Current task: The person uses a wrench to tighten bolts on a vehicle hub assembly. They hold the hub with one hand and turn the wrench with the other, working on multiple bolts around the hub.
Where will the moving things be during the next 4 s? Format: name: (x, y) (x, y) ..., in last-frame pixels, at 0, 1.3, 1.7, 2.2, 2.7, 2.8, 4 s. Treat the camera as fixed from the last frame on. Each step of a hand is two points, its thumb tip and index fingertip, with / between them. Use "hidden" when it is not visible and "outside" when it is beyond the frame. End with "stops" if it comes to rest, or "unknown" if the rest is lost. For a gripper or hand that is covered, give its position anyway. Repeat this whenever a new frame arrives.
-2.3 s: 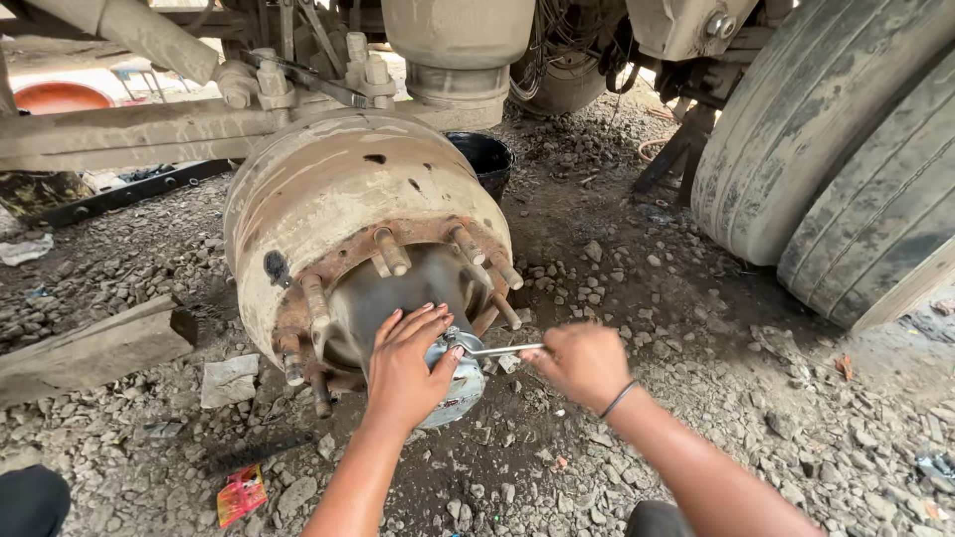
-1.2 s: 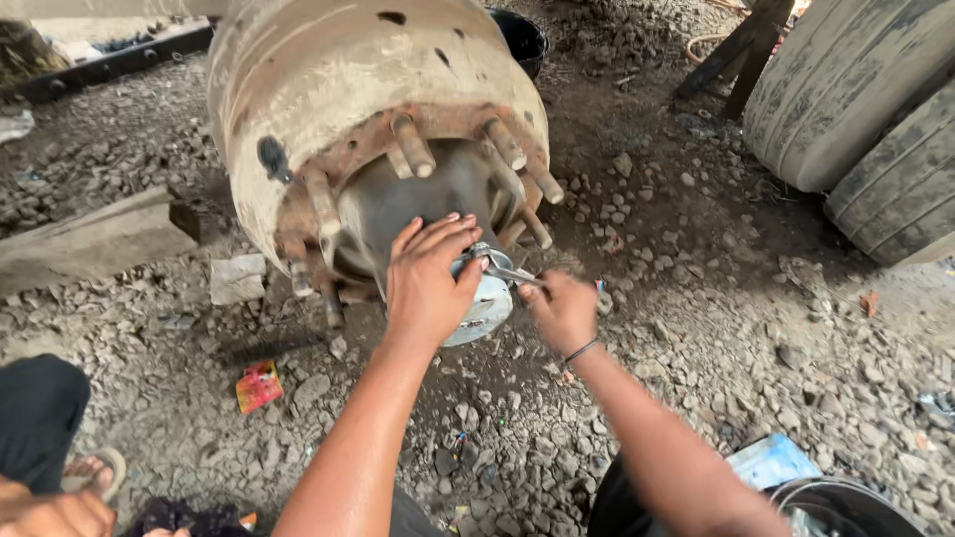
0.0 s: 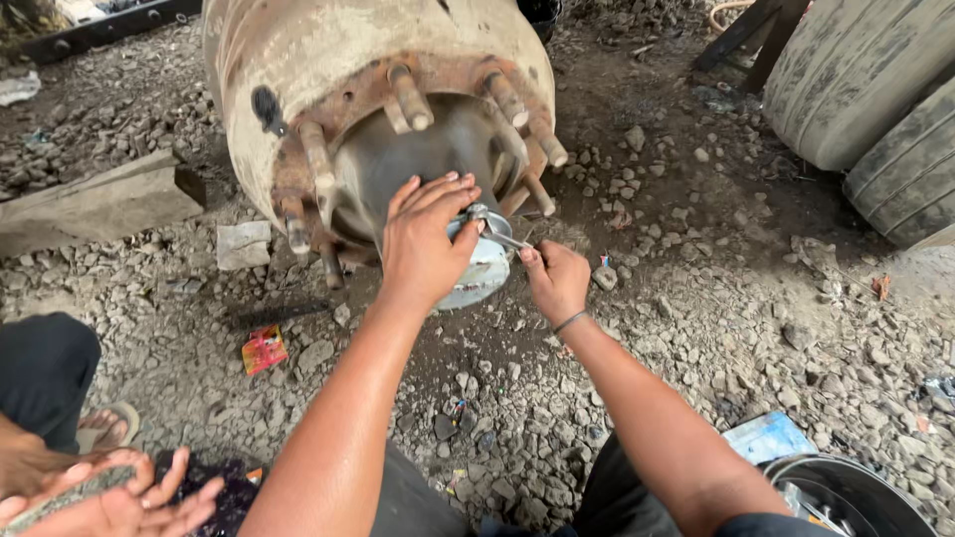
silver ring wrench: (516, 245) (524, 247) (540, 206) (539, 216) (549, 244) (555, 223) (559, 231)
right hand: (517, 247)/(539, 263) (530, 255)/(550, 275) (559, 211)/(612, 187) (567, 218)/(619, 194) (557, 258)/(604, 266) (574, 234)/(626, 223) (572, 243)/(628, 241)

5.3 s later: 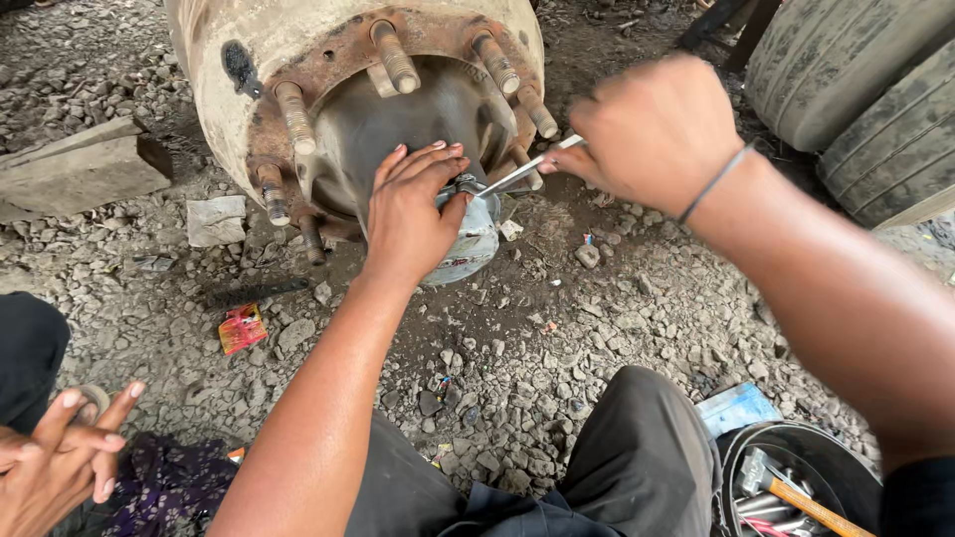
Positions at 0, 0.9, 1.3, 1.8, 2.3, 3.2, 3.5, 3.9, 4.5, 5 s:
silver ring wrench: (528, 167) (537, 210) (509, 166) (519, 172) (518, 218) (523, 157) (541, 192) (523, 220) (522, 162) (527, 163)
right hand: (558, 172)/(613, 145) (553, 217)/(598, 229) (544, 153)/(592, 116) (549, 175)/(596, 132) (525, 223)/(556, 240) (550, 147)/(598, 108) (563, 193)/(619, 179) (535, 224)/(556, 241) (546, 149)/(597, 109) (563, 148)/(606, 115)

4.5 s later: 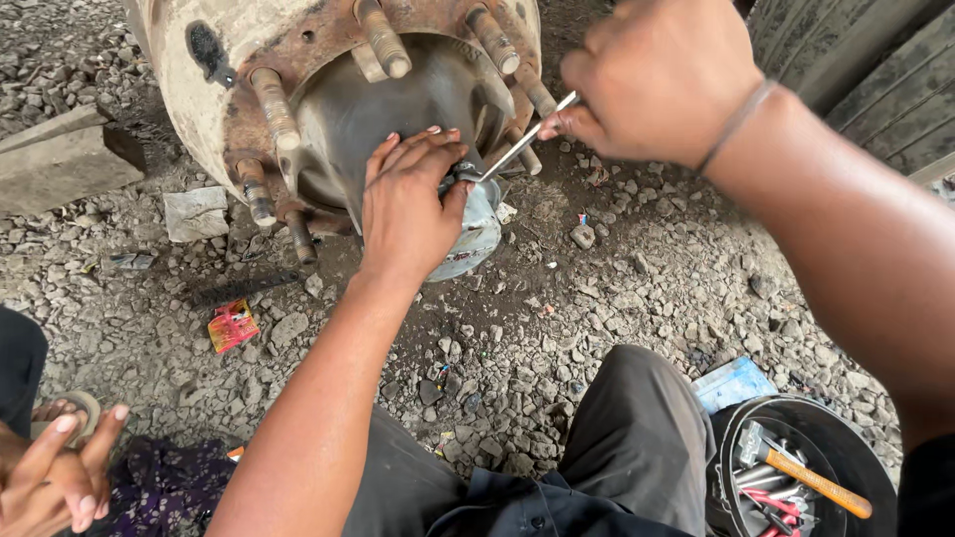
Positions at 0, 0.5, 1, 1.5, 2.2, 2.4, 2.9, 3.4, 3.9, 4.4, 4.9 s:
silver ring wrench: (522, 143) (528, 145) (539, 163) (535, 185) (516, 207) (502, 208) (500, 184) (468, 298) (431, 276) (348, 311) (439, 280)
left hand: (460, 188)/(460, 152) (461, 194)/(466, 167) (460, 188)/(463, 166) (459, 190)/(459, 165) (456, 189)/(456, 163) (454, 184)/(454, 156) (348, 241)/(340, 218) (377, 256)/(361, 236) (394, 253)/(386, 257) (399, 251)/(388, 254) (396, 258)/(400, 268)
right hand: (548, 129)/(602, 83) (565, 127)/(612, 90) (573, 157)/(618, 136) (548, 179)/(590, 174) (527, 206)/(555, 214) (514, 208)/(534, 218) (516, 194)/(535, 207) (481, 303)/(491, 315) (446, 281)/(455, 295) (345, 325)/(333, 314) (450, 298)/(456, 290)

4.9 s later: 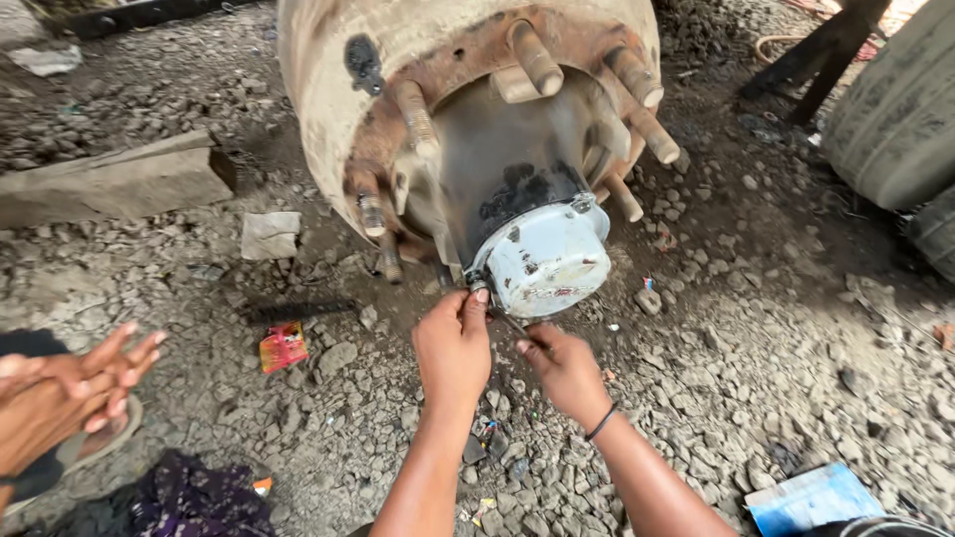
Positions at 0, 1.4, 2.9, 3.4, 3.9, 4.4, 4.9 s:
silver ring wrench: (513, 327) (371, 348) (466, 302) (371, 347) (465, 298) (485, 344) (464, 301)
left hand: (479, 297)/(478, 308) (469, 305)/(460, 306) (472, 305)/(469, 319) (469, 312)/(457, 312) (468, 302)/(459, 316) (474, 295)/(487, 310) (471, 307)/(466, 320)
right hand: (519, 348)/(525, 340) (550, 336)/(615, 249) stops

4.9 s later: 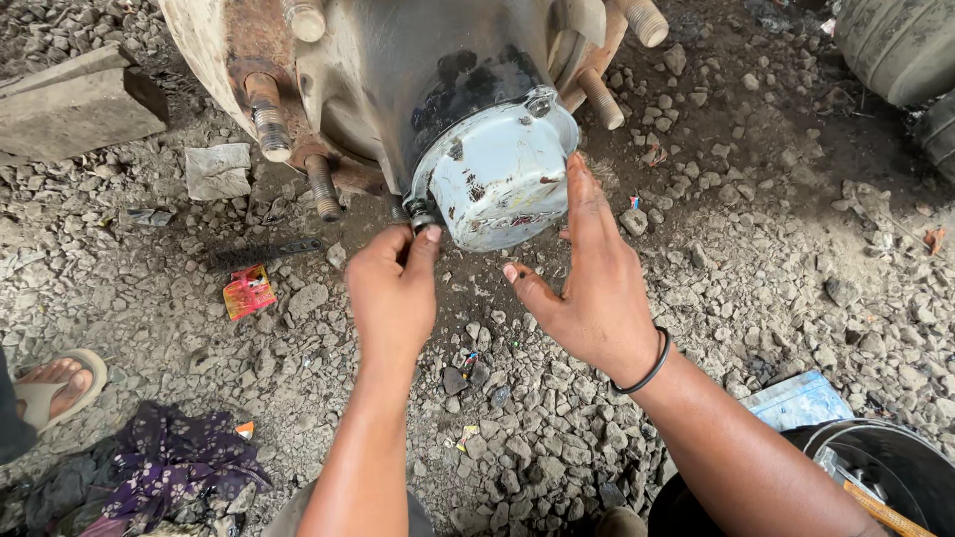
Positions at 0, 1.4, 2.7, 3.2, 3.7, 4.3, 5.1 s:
silver ring wrench: (422, 230) (444, 274) (447, 277) (431, 285) (400, 239) (406, 236) (440, 277)
left hand: (431, 237)/(427, 252) (420, 222)/(432, 247) (411, 218)/(423, 245) (414, 227)/(421, 250) (415, 244)/(408, 261) (418, 234)/(418, 256) (416, 220)/(423, 246)
right hand: (514, 268)/(585, 155) (514, 279)/(580, 157) (531, 277)/(572, 156) (523, 285)/(567, 161) stops

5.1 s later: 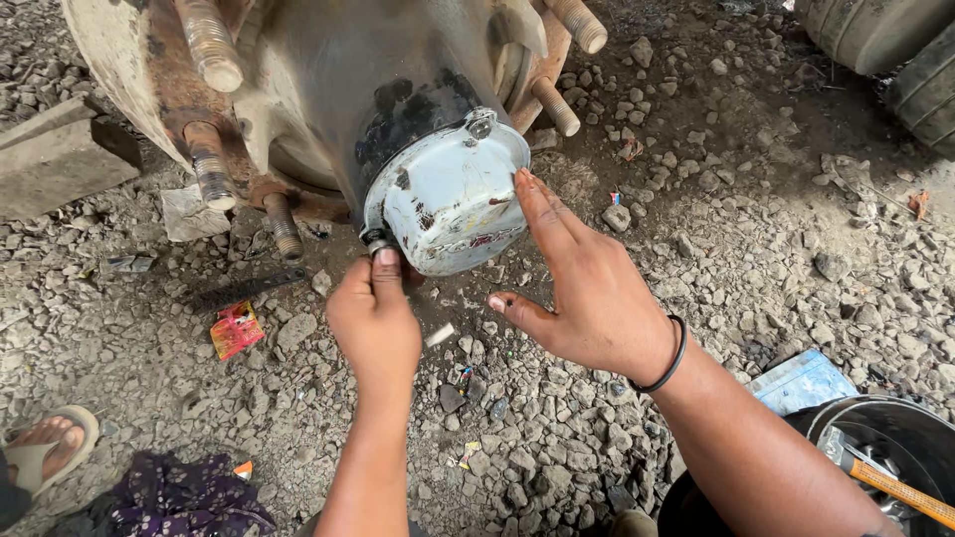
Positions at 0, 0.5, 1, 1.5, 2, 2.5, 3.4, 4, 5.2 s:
silver ring wrench: (416, 298) (415, 291) (393, 252) (374, 320) (437, 288) (391, 249) (271, 333) (249, 317) (415, 296)
left hand: (386, 244)/(397, 269) (399, 244)/(409, 265) (400, 257)/(404, 272) (410, 255)/(403, 274) (401, 247)/(416, 261) (398, 252)/(401, 270) (388, 258)/(370, 261) (376, 265)/(358, 268) (396, 244)/(408, 266)

